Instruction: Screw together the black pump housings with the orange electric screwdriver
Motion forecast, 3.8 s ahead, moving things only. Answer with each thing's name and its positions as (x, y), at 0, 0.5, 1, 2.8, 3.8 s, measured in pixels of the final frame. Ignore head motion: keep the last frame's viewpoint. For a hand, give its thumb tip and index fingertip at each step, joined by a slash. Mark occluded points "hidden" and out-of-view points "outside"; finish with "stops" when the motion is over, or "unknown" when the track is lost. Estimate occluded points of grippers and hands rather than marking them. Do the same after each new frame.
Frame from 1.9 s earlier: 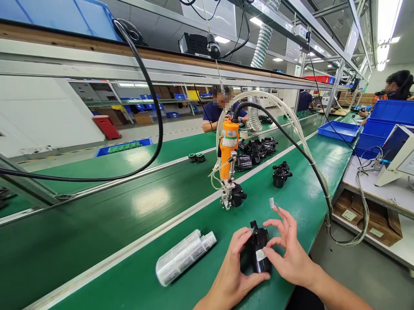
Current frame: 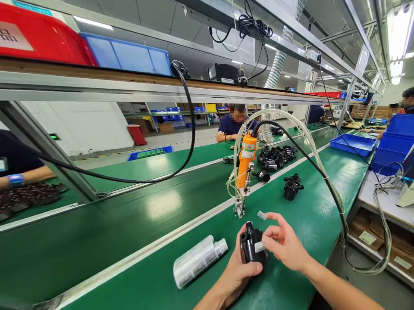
small white label: (259, 246) (255, 257) (256, 256) hidden hidden
small white label: (262, 215) (261, 218) (261, 216) (248, 224) (257, 254)
left hand: (259, 268)/(249, 225) (259, 272)/(250, 226) (259, 272)/(250, 226) (260, 254)/(246, 225) unknown
right hand: (262, 236)/(264, 218) (259, 250)/(263, 222) (259, 251)/(262, 221) (281, 178)/(283, 173) (259, 244)/(263, 258)

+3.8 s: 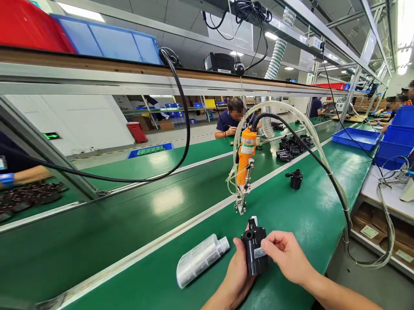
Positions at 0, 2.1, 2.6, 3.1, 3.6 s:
black pump housing: (296, 179) (277, 203) (263, 270) (268, 268) (273, 266)
small white label: hidden (246, 219) (248, 225) (279, 217) hidden
right hand: (261, 242)/(266, 256) (270, 213)/(273, 191) (249, 228)/(247, 226) (272, 279)/(275, 223) (268, 274)/(274, 215)

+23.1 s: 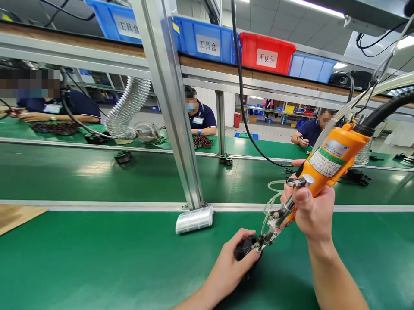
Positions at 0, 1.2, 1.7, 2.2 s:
black pump housing: (248, 253) (260, 259) stops
orange electric screwdriver: (323, 168) hidden (298, 180) (289, 181)
left hand: (261, 249)/(259, 240) (271, 286)/(266, 241) (270, 281)/(272, 239) (260, 278)/(268, 240)

